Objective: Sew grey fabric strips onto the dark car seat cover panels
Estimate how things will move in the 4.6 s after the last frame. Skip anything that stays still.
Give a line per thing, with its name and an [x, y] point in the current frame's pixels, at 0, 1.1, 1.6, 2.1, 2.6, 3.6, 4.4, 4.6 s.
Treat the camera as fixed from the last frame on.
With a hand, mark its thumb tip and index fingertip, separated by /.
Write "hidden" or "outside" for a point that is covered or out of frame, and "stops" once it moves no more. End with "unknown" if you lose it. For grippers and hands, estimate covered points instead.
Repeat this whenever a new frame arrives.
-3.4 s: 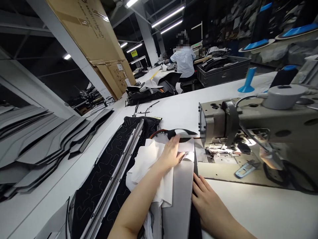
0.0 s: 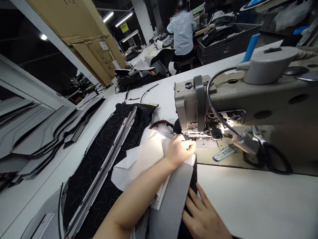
left hand: [190, 144]/[192, 146] [190, 156]/[190, 146] [190, 154]/[191, 142] [190, 155]/[190, 143] [190, 155]/[190, 143] [196, 145]/[193, 147] [196, 146]/[192, 150] [202, 157]/[196, 157]
right hand: [179, 212]/[175, 204] [173, 226]/[173, 224] [174, 227]/[172, 226] [173, 232]/[173, 232] [173, 233]/[172, 230] [204, 218]/[187, 207] [205, 153]/[218, 124] [205, 153]/[217, 123]

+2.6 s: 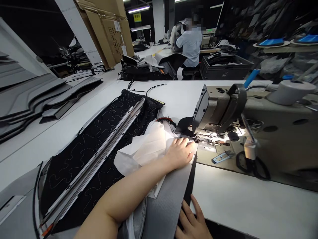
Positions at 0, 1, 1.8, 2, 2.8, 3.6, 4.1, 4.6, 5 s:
black and grey car seat cover with white lining: [127, 166] [125, 167] [125, 156] stops
blue thread snips: [222, 157] [222, 157] [222, 157] [222, 157] [222, 157] [211, 148] [219, 158] [230, 174] [213, 171]
left hand: [193, 153]/[194, 143] [201, 145]/[199, 146] [206, 145]/[200, 148] [213, 154]/[204, 154] [214, 170]/[221, 171] [197, 157]/[194, 161] [194, 154]/[192, 158] [195, 150]/[192, 155] [199, 150]/[197, 155]
right hand: [172, 222]/[169, 220] [205, 208]/[191, 198] [218, 150]/[235, 128] [219, 150]/[234, 127] [217, 170]/[210, 171] [212, 155]/[211, 146] [214, 162]/[223, 172] [227, 169]/[223, 161] [209, 156]/[204, 160]

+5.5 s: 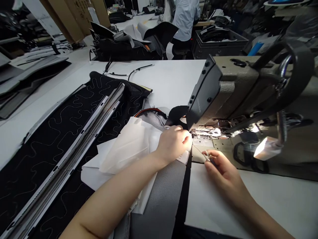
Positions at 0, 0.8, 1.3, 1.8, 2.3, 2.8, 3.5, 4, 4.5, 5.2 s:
blue thread snips: [211, 160] [206, 165] [204, 148] [202, 147] [216, 165] stops
left hand: [185, 137]/[185, 144] [191, 130]/[188, 134] [193, 130]/[190, 134] [192, 131]/[191, 131] [194, 148]/[205, 147] [186, 136]/[187, 142] [185, 135]/[187, 142] [184, 135]/[186, 143] stops
right hand: [204, 162]/[201, 156] [200, 165]/[196, 155] [204, 150]/[196, 135] [202, 149]/[194, 134] [213, 164]/[198, 151] [212, 164]/[196, 150] stops

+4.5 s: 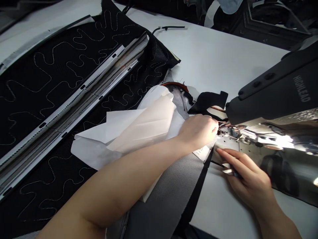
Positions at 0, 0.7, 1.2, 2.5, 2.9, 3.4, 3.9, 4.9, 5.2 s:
black and grey car seat cover with white lining: [110, 133] [110, 133] [110, 133] [110, 133] [110, 133] [110, 133] [113, 149] [123, 147] [123, 147]
blue thread snips: [232, 171] [232, 171] [231, 170] [223, 152] [220, 151] [215, 179] [231, 163] [224, 150] [221, 149]
left hand: [210, 128]/[209, 137] [209, 129]/[208, 136] [210, 129]/[208, 137] [216, 129]/[214, 134] [215, 128]/[212, 134] [216, 123]/[217, 125] [198, 154]/[196, 152] [211, 147]/[205, 141] [206, 138]/[202, 140]
right hand: [232, 170]/[218, 151] [232, 170]/[219, 151] [232, 169]/[219, 150] [226, 152]/[218, 133] [226, 151]/[217, 130] [230, 177]/[213, 158] [239, 172]/[243, 155] [235, 157]/[231, 150] [235, 157]/[231, 150]

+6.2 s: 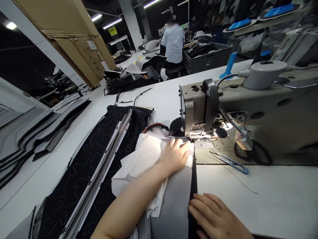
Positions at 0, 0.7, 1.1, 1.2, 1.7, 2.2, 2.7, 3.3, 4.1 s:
black and grey car seat cover with white lining: [132, 176] [134, 179] [135, 181] [136, 182] [137, 184] [137, 186] [136, 185] [137, 182] [139, 184]
left hand: [189, 152]/[189, 143] [191, 153]/[192, 145] [190, 150]/[192, 144] [190, 150]/[192, 145] [194, 151]/[193, 145] [193, 149]/[193, 146] [195, 148]/[195, 148] [195, 148]/[194, 149] [195, 173]/[194, 148]
right hand: [198, 220]/[190, 209] [196, 217]/[182, 209] [198, 220]/[185, 212] [198, 219]/[185, 213] [206, 219]/[189, 216] [207, 217]/[191, 215] [212, 216]/[193, 212] [212, 219]/[196, 213] [198, 238]/[191, 236]

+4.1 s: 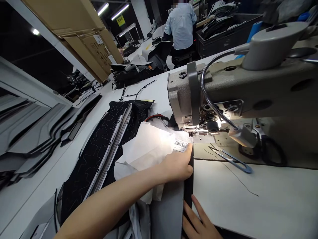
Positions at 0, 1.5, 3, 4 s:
black and grey car seat cover with white lining: [135, 173] [132, 172] [123, 177] [117, 171]
left hand: [187, 167]/[190, 142] [188, 156]/[189, 137] [178, 160]/[183, 141] [169, 149]/[166, 151]
right hand: [181, 226]/[176, 223] [186, 215]/[180, 210] [176, 225]/[165, 213] [153, 210]/[159, 213]

